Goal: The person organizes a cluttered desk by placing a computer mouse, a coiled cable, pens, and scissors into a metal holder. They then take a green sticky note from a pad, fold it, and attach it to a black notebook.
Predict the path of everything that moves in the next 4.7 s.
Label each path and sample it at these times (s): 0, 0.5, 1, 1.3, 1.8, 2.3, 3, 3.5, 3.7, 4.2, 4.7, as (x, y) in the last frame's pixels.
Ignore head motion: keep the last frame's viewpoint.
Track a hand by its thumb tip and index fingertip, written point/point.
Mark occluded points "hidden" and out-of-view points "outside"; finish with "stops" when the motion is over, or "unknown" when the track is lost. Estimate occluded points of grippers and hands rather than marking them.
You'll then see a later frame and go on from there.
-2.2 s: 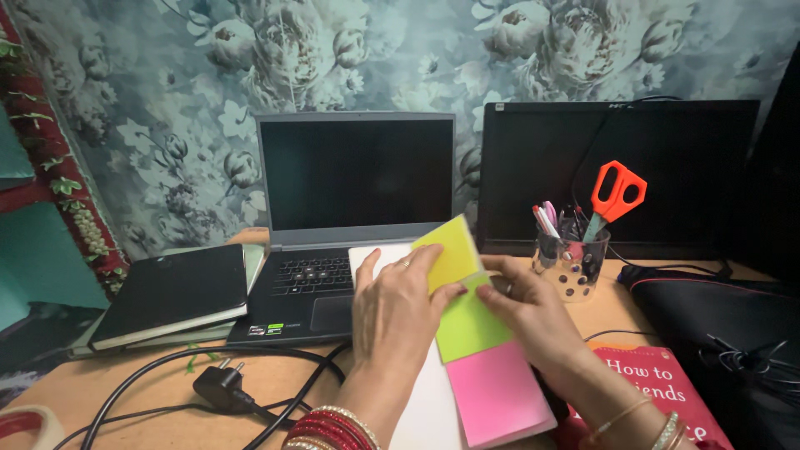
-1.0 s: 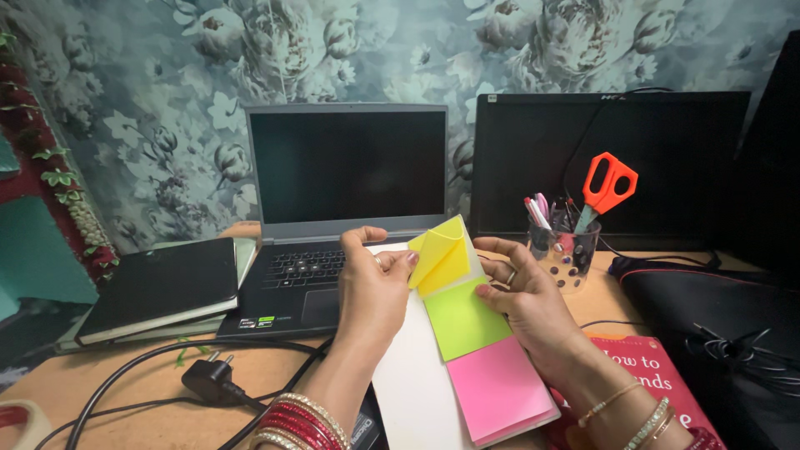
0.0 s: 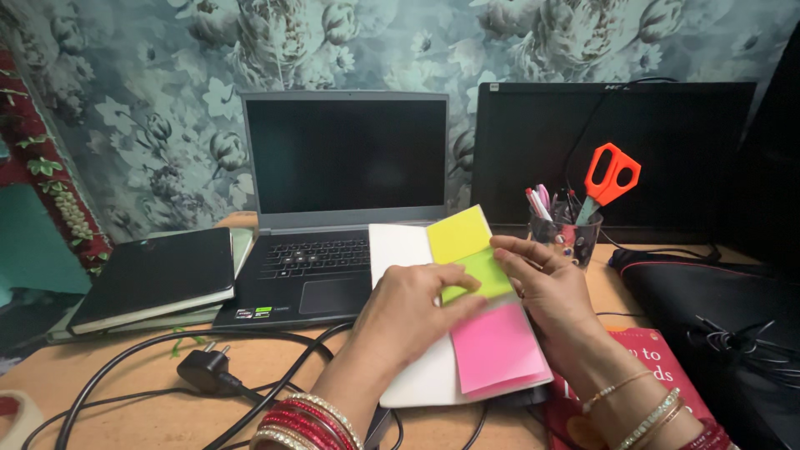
sticky note booklet with colorful cover: (450, 312) (450, 315) (439, 330) (437, 342) (438, 333) (437, 334) (443, 335) (441, 330) (442, 335) (440, 323) (459, 302)
green sticky note pad: (475, 278) (457, 265) (458, 300) (446, 315) (435, 269) (437, 282) (457, 286) (457, 318) (462, 312) (467, 281) (485, 269)
left hand: (478, 305)/(470, 288) (437, 262)/(435, 267) (455, 281)/(434, 249) (472, 285)/(415, 237) (438, 279)/(440, 260) (435, 267)/(433, 267) (477, 305)/(466, 283) (455, 327)/(434, 267) (439, 312)/(429, 277) (355, 256)/(351, 242) (432, 271)/(441, 281)
right hand: (500, 254)/(492, 245) (492, 275)/(482, 236) (484, 273)/(473, 235) (467, 283)/(466, 239) (468, 273)/(468, 251) (464, 294)/(466, 246) (475, 291)/(465, 253) (477, 285)/(463, 283) (477, 276)/(466, 273) (472, 277)/(472, 275) (478, 265)/(478, 266)

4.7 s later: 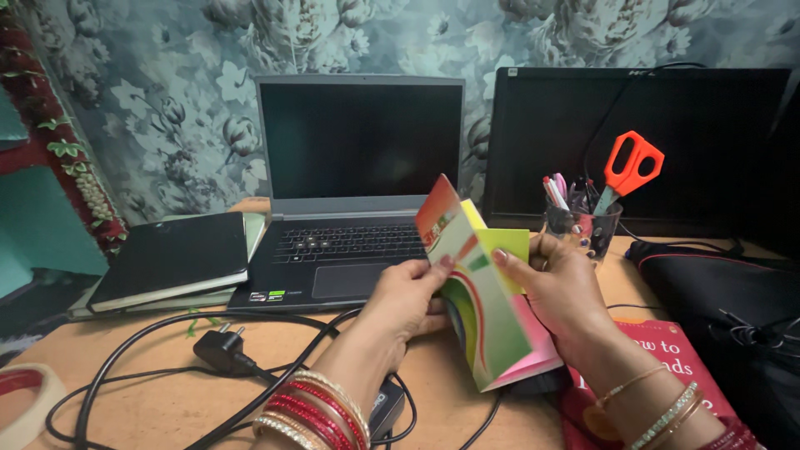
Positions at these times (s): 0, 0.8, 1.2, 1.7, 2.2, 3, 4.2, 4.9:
sticky note booklet with colorful cover: (475, 290) (465, 277) (463, 283) (449, 316) (484, 248) stops
green sticky note pad: (504, 256) (542, 236) (543, 230) (534, 231) (543, 198) (614, 169) (600, 180) (595, 188)
left hand: (449, 257)/(457, 268) (439, 259)/(437, 241) (439, 262)/(434, 250) (455, 246)/(442, 224) (511, 210)/(512, 203) (580, 180)/(574, 177) (574, 172)/(569, 153) (567, 182)/(566, 184)
right hand: (497, 252)/(496, 254) (563, 234)/(558, 226) (563, 225)/(556, 224) (563, 227)/(553, 218) (580, 208)/(577, 182) (643, 173)/(646, 164) (634, 178)/(628, 152) (624, 187)/(615, 169)

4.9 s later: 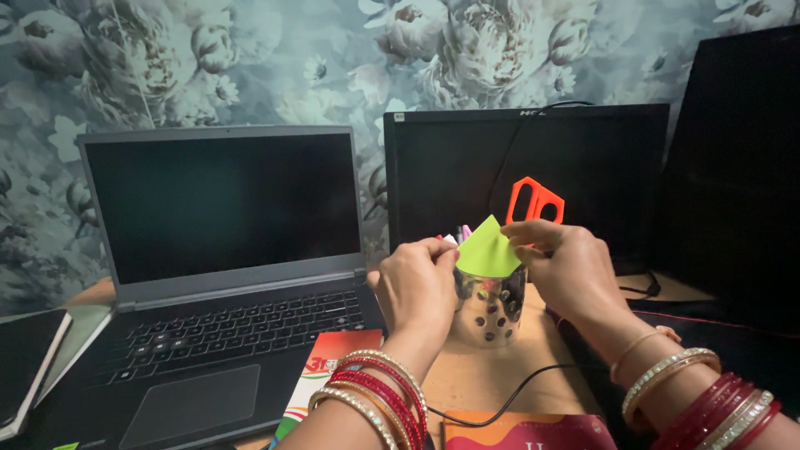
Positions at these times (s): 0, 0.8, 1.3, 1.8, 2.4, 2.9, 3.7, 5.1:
left hand: (454, 248)/(455, 249) (458, 255)/(463, 253) (465, 261)/(447, 216) (458, 235)/(462, 246) (452, 256)/(459, 246) (464, 256)/(457, 240) (467, 245)/(453, 221) (462, 251)/(466, 239)
right hand: (518, 249)/(508, 227) (518, 253)/(518, 240) (522, 242)/(525, 230) (537, 251)/(521, 252) (523, 244)/(517, 238) (523, 250)/(516, 239) (521, 254)/(532, 230) (534, 258)/(527, 242)

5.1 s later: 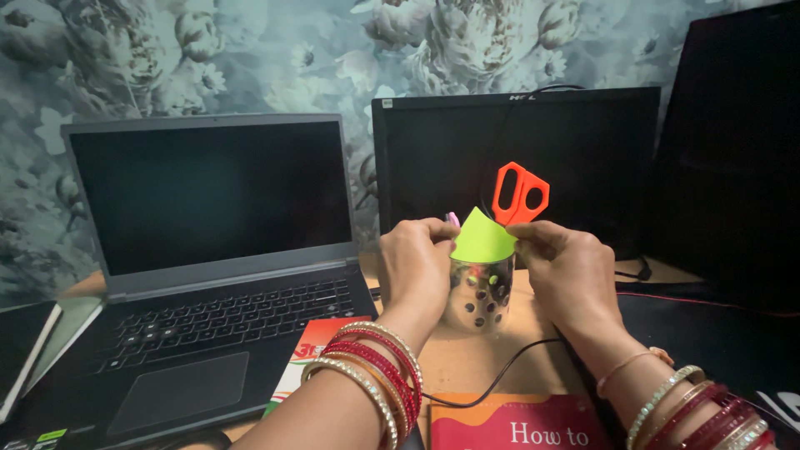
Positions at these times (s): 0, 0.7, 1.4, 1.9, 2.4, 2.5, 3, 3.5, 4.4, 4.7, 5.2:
green sticky note pad: (482, 243) (482, 244) (483, 241) (473, 212) (424, 267) (419, 274) (427, 263) (413, 261) stops
left hand: (451, 238)/(455, 226) (444, 245)/(446, 232) (461, 247)/(459, 226) (459, 188)/(452, 239) (401, 253)/(420, 247) (391, 264)/(413, 255) (420, 298)/(407, 273) (428, 307)/(419, 288) stops
right hand: (523, 244)/(516, 229) (521, 245)/(521, 234) (517, 244)/(522, 242) (499, 232)/(506, 220) (448, 275)/(442, 233) (438, 281)/(436, 229) (460, 267)/(472, 224) (446, 260)/(440, 244) (463, 246)/(437, 242) (466, 246)/(440, 245) (465, 244)/(442, 247)

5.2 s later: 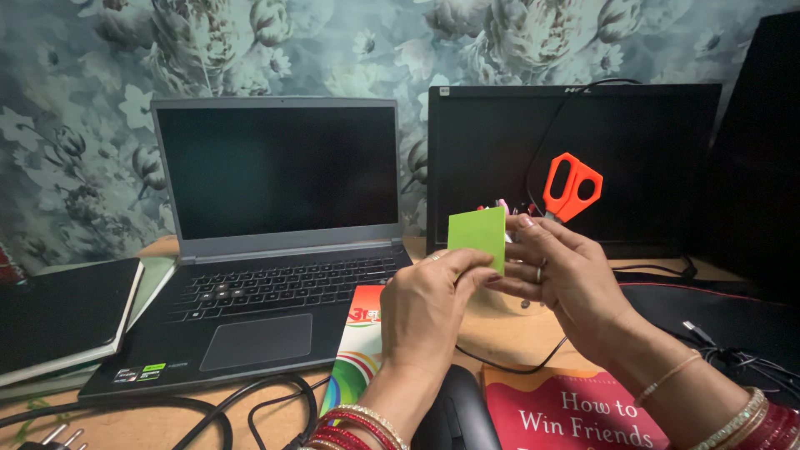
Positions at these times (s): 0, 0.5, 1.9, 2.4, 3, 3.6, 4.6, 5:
green sticky note pad: (476, 240) (475, 238) (488, 272) (499, 263) (496, 256) (503, 255) (487, 326) (487, 326)
single green sticky note: hidden hidden (442, 265) (446, 257) (431, 247) (400, 242) (481, 237) (474, 217)
left hand: (492, 272)/(483, 257) (483, 258)/(475, 256) (436, 245)/(414, 232) (428, 237)/(396, 225) (406, 232)/(380, 226) (378, 228)/(362, 231) (474, 261)/(468, 229) (420, 194)/(428, 215)
right hand: (528, 222)/(501, 226) (509, 240)/(493, 226) (500, 264)/(503, 227) (516, 247)/(509, 235) (521, 246)/(514, 238) (532, 246)/(527, 234) (504, 239)/(493, 250) (509, 231)/(505, 235)

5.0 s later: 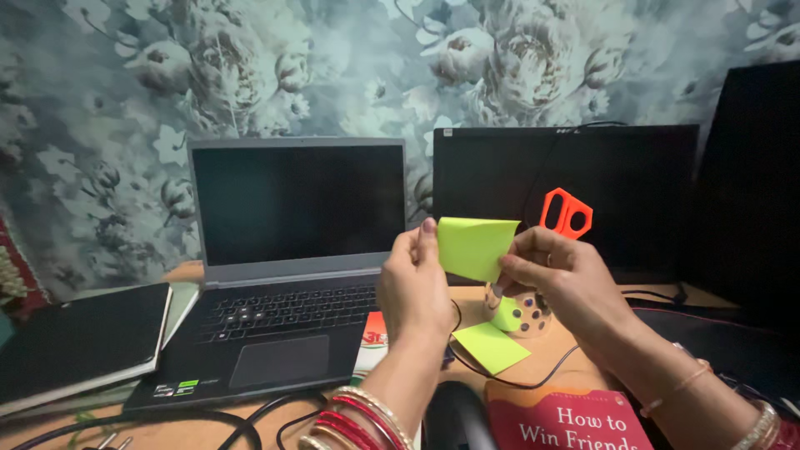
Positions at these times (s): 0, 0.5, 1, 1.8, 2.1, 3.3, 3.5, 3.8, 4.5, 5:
single green sticky note: (475, 247) (388, 262) (246, 267) (6, 302) outside (16, 306) (22, 310) (11, 321) (6, 317) (36, 329)
left hand: (428, 227)/(435, 245) (359, 195)/(365, 229) (206, 236)/(196, 228) outside outside (2, 283)/(24, 266) outside/(19, 270) outside/(3, 278) outside outside
right hand: (507, 260)/(503, 263) (425, 264)/(426, 278) (295, 270)/(299, 281) (28, 265)/(42, 262) (18, 291)/(17, 295) (20, 279)/(54, 256) (36, 278)/(55, 281) (35, 280)/(50, 289) (17, 288)/(31, 285) (54, 295)/(67, 304)

